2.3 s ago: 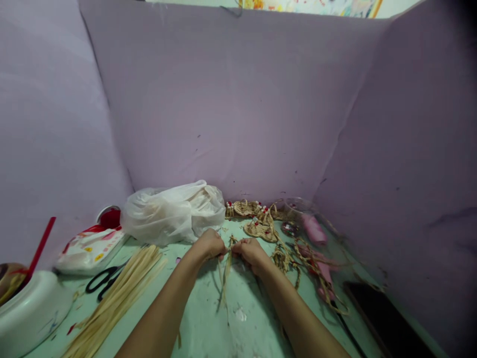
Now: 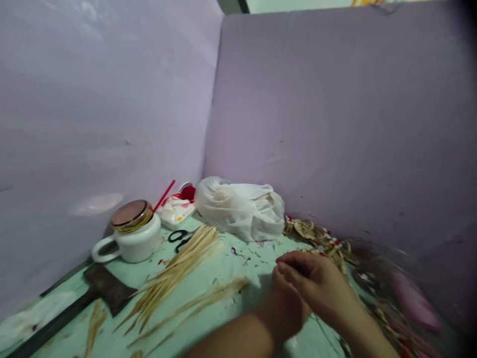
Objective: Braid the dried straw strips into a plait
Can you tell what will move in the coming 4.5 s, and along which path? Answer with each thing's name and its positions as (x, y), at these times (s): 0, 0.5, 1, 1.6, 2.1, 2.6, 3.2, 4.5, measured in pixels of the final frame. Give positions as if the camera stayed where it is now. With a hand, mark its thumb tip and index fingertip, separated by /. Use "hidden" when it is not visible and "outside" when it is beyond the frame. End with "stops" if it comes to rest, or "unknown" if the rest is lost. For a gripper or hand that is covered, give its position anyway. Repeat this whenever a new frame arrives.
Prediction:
dried straw strip: (195, 302) (190, 297) (345, 326) (326, 342) (352, 354) (346, 339) (339, 324) (340, 327)
right hand: (278, 265)/(274, 268) (242, 271)/(244, 273) (350, 273)/(354, 272) (308, 279)/(300, 268) (319, 285)/(311, 281) unknown

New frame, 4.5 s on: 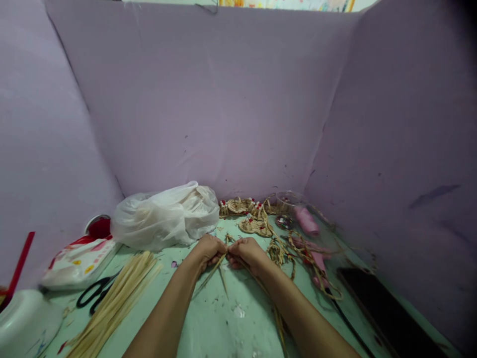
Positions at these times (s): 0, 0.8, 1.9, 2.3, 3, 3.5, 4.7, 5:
dried straw strip: (259, 281) (255, 303) (271, 298) (271, 286) (221, 304) (216, 309) (205, 310) (206, 309)
left hand: (225, 252)/(222, 255) (226, 258)/(228, 260) (230, 254)/(228, 255) (229, 253)/(227, 253) (230, 252)/(227, 256) (226, 255)/(228, 258) (233, 255)/(233, 260) (232, 257)/(232, 260)
right hand: (230, 252)/(230, 253) (232, 253)/(234, 254) (236, 254)/(232, 254) (237, 253)/(233, 254) (235, 253)/(237, 253) (232, 253)/(234, 253) (236, 256)/(234, 256) (237, 257)/(236, 260)

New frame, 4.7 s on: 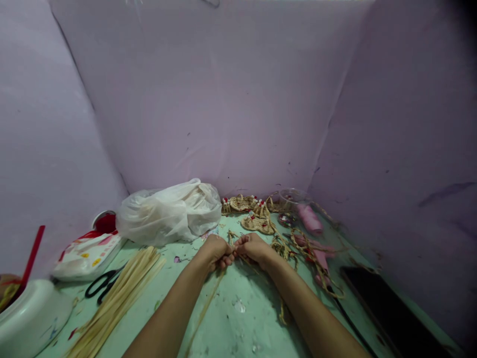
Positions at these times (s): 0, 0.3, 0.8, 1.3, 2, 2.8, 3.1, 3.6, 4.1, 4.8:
braided straw plait: (232, 248) (232, 247) (234, 248) (232, 249) (244, 253) (234, 252) (230, 251) stops
dried straw strip: hidden hidden hidden hidden (154, 342) (191, 274) (259, 281) (266, 300) (290, 302) (241, 291)
right hand: (238, 253)/(235, 252) (239, 254)/(237, 257) (243, 251)/(241, 252) (237, 262)/(235, 264) (244, 249)/(242, 253) (186, 235)/(194, 247) (252, 237)/(255, 244) (239, 250)/(238, 255) (237, 250)/(238, 259) (236, 253)/(235, 256)

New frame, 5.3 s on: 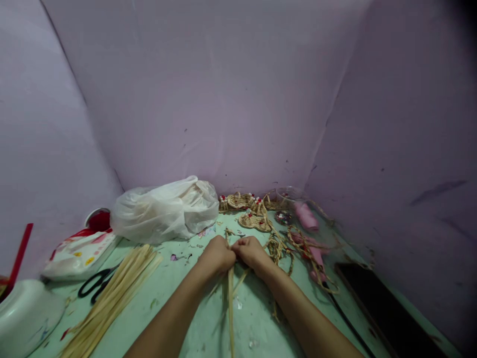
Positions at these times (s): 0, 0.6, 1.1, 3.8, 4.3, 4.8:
left hand: (229, 261)/(231, 260) (223, 242)/(226, 246) (229, 253)/(229, 253) (226, 254)/(227, 255) (237, 254)/(234, 253) (222, 240)/(222, 248)

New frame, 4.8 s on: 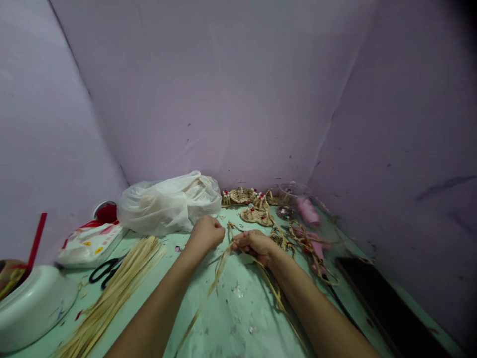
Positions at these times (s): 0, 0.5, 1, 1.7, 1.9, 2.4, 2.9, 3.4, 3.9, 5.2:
left hand: (225, 233)/(225, 240) (230, 240)/(234, 244) (230, 254)/(230, 253) (229, 256)/(230, 257) (233, 241)/(235, 248) (234, 249)/(233, 252) (234, 246)/(232, 249) (234, 244)/(233, 247) (234, 246)/(232, 249) (229, 250)/(228, 252)
right hand: (238, 246)/(236, 245) (238, 245)/(235, 247) (237, 244)/(235, 247) (237, 246)/(235, 248) (238, 246)/(236, 248) (240, 248)/(235, 248) (243, 255)/(242, 260) (243, 254)/(244, 256) (242, 259)/(237, 263) (236, 248)/(236, 250)

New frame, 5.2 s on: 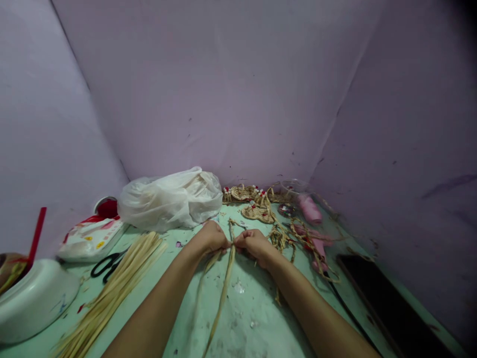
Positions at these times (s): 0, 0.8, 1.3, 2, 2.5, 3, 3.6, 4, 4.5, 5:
left hand: (230, 246)/(229, 248) (230, 237)/(232, 241) (234, 247)/(231, 244) (231, 244)/(228, 245) (232, 244)/(227, 245) (232, 244)/(228, 247) (232, 247)/(232, 250) (237, 254)/(236, 254) (231, 234)/(232, 239) (238, 244)/(240, 246)

